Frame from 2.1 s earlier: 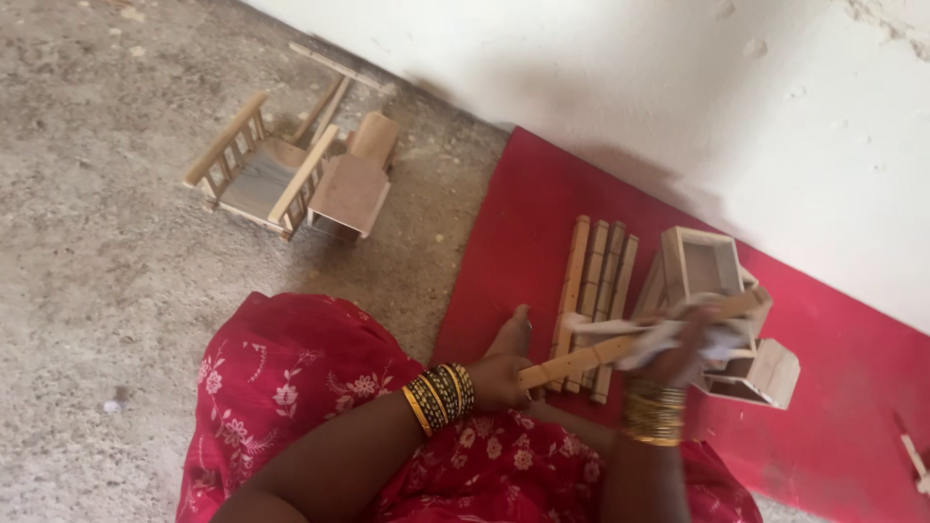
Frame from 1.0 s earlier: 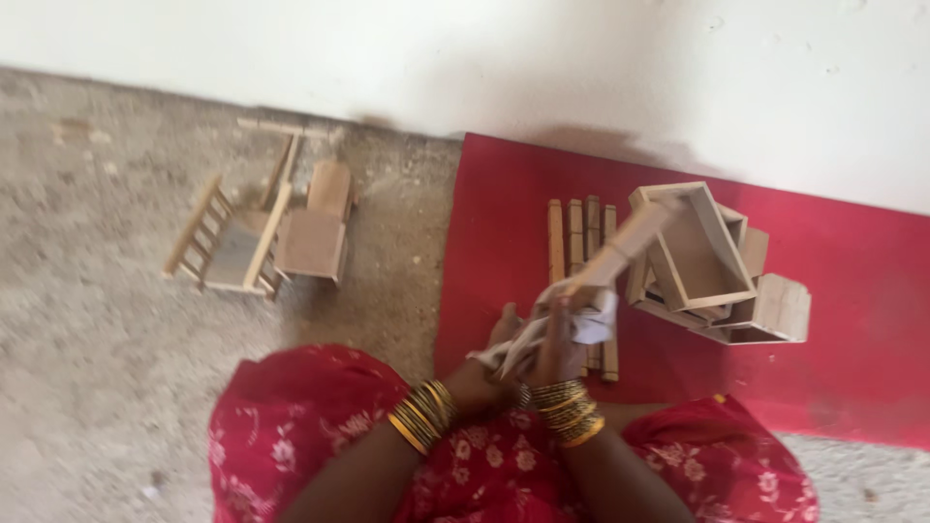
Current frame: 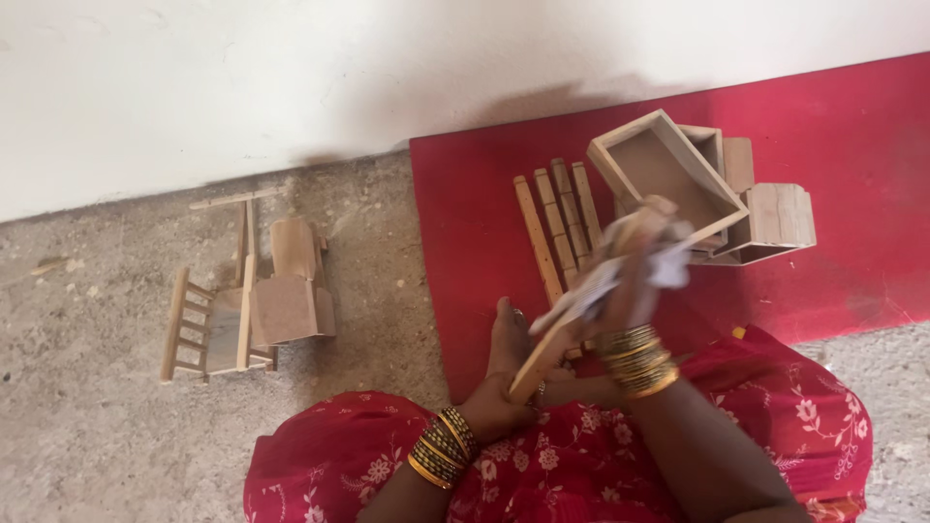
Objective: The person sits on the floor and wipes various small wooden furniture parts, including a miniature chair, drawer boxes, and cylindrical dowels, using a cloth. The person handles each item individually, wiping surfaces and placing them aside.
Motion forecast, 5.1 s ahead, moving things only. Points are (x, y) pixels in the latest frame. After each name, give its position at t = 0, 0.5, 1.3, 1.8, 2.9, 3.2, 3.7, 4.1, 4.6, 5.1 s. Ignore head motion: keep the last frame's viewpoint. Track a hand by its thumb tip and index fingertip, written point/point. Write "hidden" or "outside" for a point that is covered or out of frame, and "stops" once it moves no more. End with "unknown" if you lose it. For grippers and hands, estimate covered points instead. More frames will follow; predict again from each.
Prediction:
notched wooden stick: (590, 301) (593, 300) (538, 263) (608, 237) (593, 255) stops
light grey cloth: (628, 269) (628, 263) (537, 316) (617, 233) (436, 282) (450, 271) (499, 255) (509, 257) (521, 260) (520, 263)
wooden toy truck cab: (292, 291) (292, 291) (292, 291) (292, 291) (449, 290) (435, 294) (443, 290) (441, 294) stops
left hand: (534, 400)/(495, 306) (545, 378)/(497, 299) (546, 367)/(520, 316) (335, 318)/(339, 323) (405, 288)/(444, 267) (396, 295)/(423, 273) (427, 284)/(431, 276) (427, 290)/(430, 280) (423, 299)/(429, 290) (423, 300)/(426, 288)
right hand: (636, 247)/(608, 241) (646, 229)/(606, 227) (527, 298)/(548, 259) (606, 251)/(610, 222) (441, 292)/(443, 274) (423, 257)/(422, 239) (465, 215)/(475, 222) (485, 284)/(480, 263) (463, 268)/(457, 266) (453, 272)/(450, 255)

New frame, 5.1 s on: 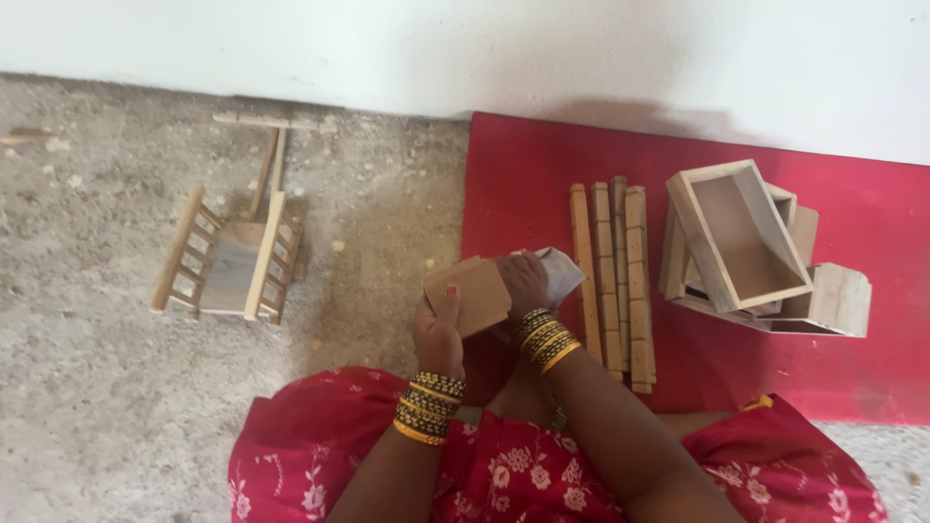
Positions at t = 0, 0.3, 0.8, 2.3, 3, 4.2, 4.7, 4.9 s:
light grey cloth: (557, 273) (525, 269) (540, 284) (548, 395) (580, 323) (576, 312) (483, 244) (483, 275)
wooden toy truck cab: (475, 293) (483, 290) (481, 288) (639, 190) (638, 201) stops
miniature wooden cart with railings: (232, 263) (232, 263) (232, 263) (232, 263) (232, 263) (433, 270) (426, 277) (426, 281)
left hand: (452, 287)/(454, 274) (453, 283)/(457, 269) (438, 277)/(442, 265) (585, 196)/(589, 204) (295, 255)/(240, 274) (399, 279)/(414, 276) (422, 301)/(440, 300) (456, 314)/(454, 303)
right hand: (485, 265)/(484, 245) (523, 229)/(529, 216) (536, 268)/(563, 262) (542, 342)/(525, 328) (595, 312)/(585, 301) (582, 310)/(570, 305) (458, 272)/(456, 266) (465, 283)/(457, 271)

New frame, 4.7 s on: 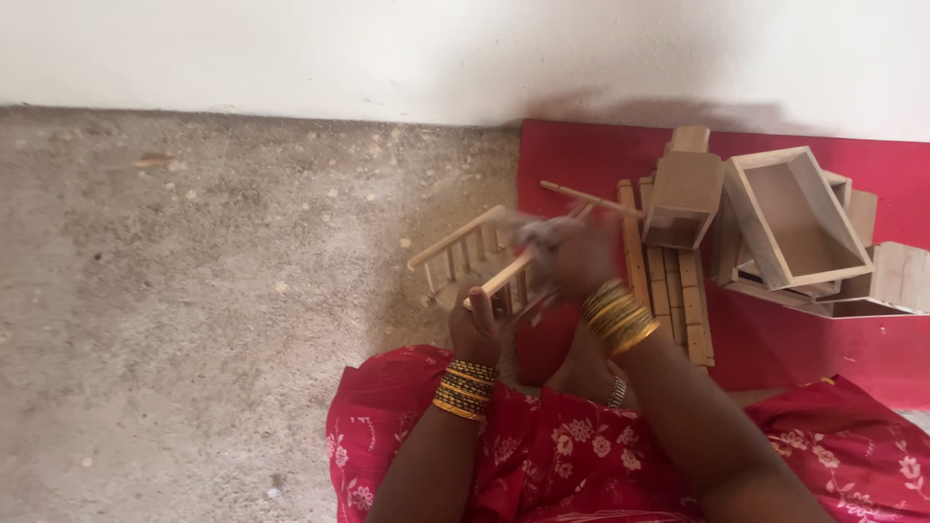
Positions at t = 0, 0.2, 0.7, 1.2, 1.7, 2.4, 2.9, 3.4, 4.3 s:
light grey cloth: (538, 235) (538, 265) (535, 281) (549, 266) (610, 264) (505, 326) (529, 315) (513, 283) (543, 361)
miniature wooden cart with railings: (487, 266) (489, 267) (492, 273) (510, 281) (522, 317) (531, 325) (527, 331) (528, 327) (525, 321)
left hand: (483, 289)/(497, 290) (516, 298)/(512, 291) (524, 310)/(515, 295) (490, 312)/(493, 294) (493, 288)/(476, 291) (498, 280)/(496, 311) (500, 277)/(495, 311) (481, 273)/(472, 266) (508, 293)/(498, 292)
right hand: (515, 262)/(513, 257) (521, 273)/(512, 263) (505, 290)/(503, 283) (559, 237)/(553, 260) (626, 235)/(618, 240) (512, 332)/(505, 314) (539, 309)/(542, 298) (495, 297)/(501, 264) (556, 371)/(543, 351)

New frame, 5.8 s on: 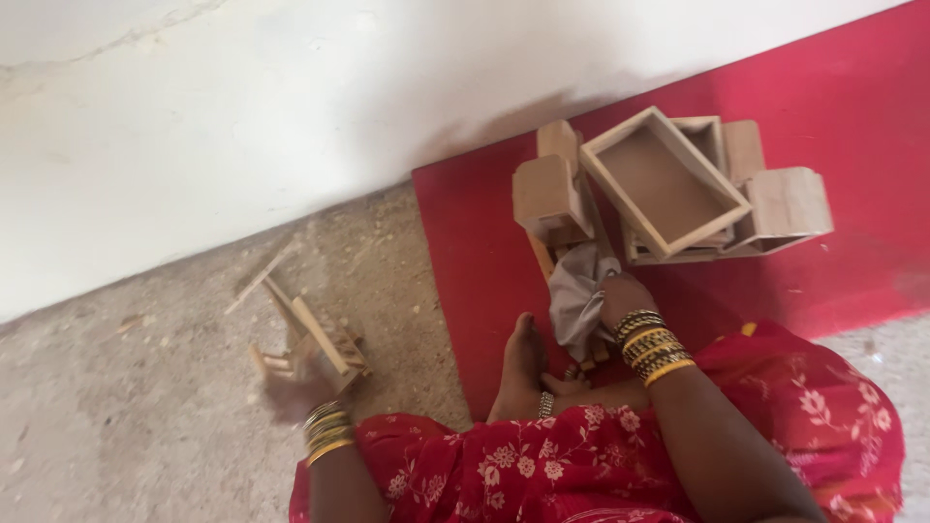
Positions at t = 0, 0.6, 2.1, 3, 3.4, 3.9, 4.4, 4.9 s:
light grey cloth: (580, 296) (566, 299) (612, 248) (616, 246) (618, 257) (474, 335) (485, 292) (548, 300)
wooden toy truck cab: (552, 189) (552, 189) (552, 189) (451, 291) (447, 318) (443, 307) (446, 305) (469, 308)
miniature wooden cart with railings: (308, 353) (295, 364) (280, 372) stops
left hand: (309, 347)/(254, 365) (341, 344)/(318, 327) (535, 224)/(551, 229) (404, 305)/(417, 295) (407, 326)/(432, 311) (414, 321)/(463, 283) (415, 322)/(469, 284) (453, 305)/(476, 302)
right hand: (604, 297)/(595, 289) (603, 301)/(586, 286) (634, 244)/(633, 218) (644, 234)/(639, 222) (638, 239)/(630, 226) (462, 330)/(445, 304) (452, 334)/(433, 315) (529, 279)/(514, 245)

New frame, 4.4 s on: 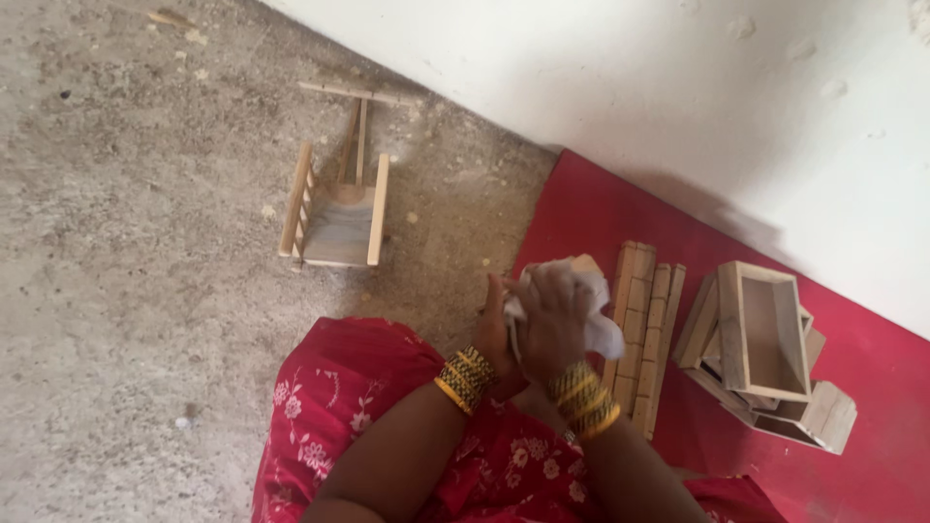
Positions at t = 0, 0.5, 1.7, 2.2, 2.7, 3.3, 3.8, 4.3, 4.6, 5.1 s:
light grey cloth: (574, 302) (576, 337) (583, 282) (598, 315) (600, 329) (682, 363) (651, 345) (703, 340) (703, 371) (646, 325)
wooden toy truck cab: (552, 291) (536, 299) (543, 319) (546, 314) (451, 219) (422, 214) (422, 221) stops
shallow rectangular wooden box: (766, 331) (766, 331) (766, 331) (766, 331) (766, 331) (766, 331) (766, 331) (753, 327) (671, 309) (561, 327)
left hand: (483, 273)/(546, 280) (510, 282)/(516, 292) (540, 314)/(533, 308) (535, 300)/(527, 309) (460, 220)/(449, 236) (388, 214)/(378, 221) (389, 230)/(384, 232) (471, 274)/(440, 264) (501, 282)/(491, 267) (503, 276)/(503, 293)
right hand: (513, 310)/(508, 282) (574, 310)/(584, 275) (582, 276)/(586, 273) (555, 321)/(563, 305) (615, 346)/(614, 350) (685, 374)/(696, 380) (663, 360)/(677, 350) (684, 346)/(734, 342) (688, 345)/(713, 342) (633, 316)/(649, 308)

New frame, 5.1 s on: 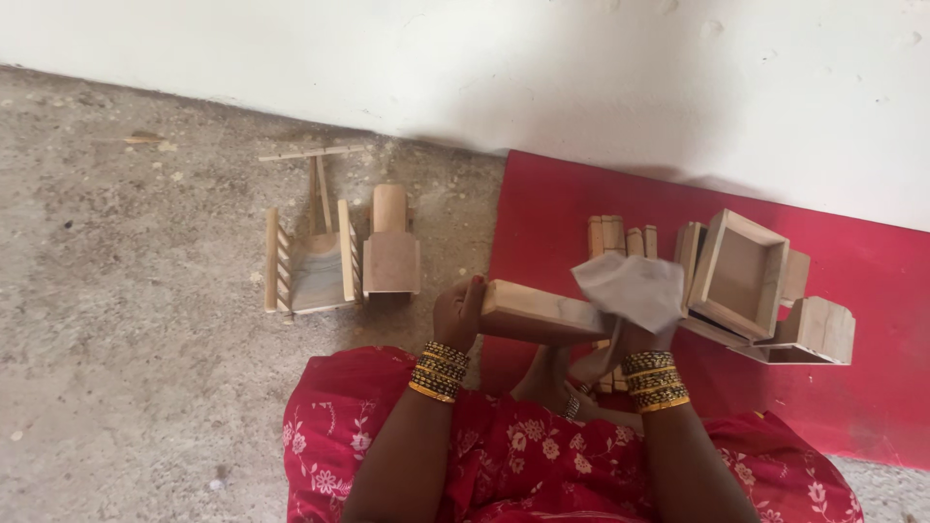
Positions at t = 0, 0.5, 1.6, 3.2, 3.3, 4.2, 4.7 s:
light grey cloth: (631, 291) (493, 296) (595, 302) (500, 304) (514, 299) (709, 291) (552, 311)
shallow rectangular wooden box: (546, 312) (559, 320) (554, 322) (533, 272) (532, 266) (570, 334) (553, 340)
left hand: (478, 279)/(486, 295) (483, 290)/(490, 297) (487, 290)/(488, 319) (447, 294)/(509, 280) (482, 318)/(524, 288) (504, 327)/(503, 278) (512, 343)/(503, 278)
right hand: (616, 285)/(630, 274) (506, 316)/(505, 287) (618, 286)/(595, 289) (526, 331)/(486, 314) (561, 307)/(528, 290) (710, 267)/(717, 261) (544, 334)/(545, 323)

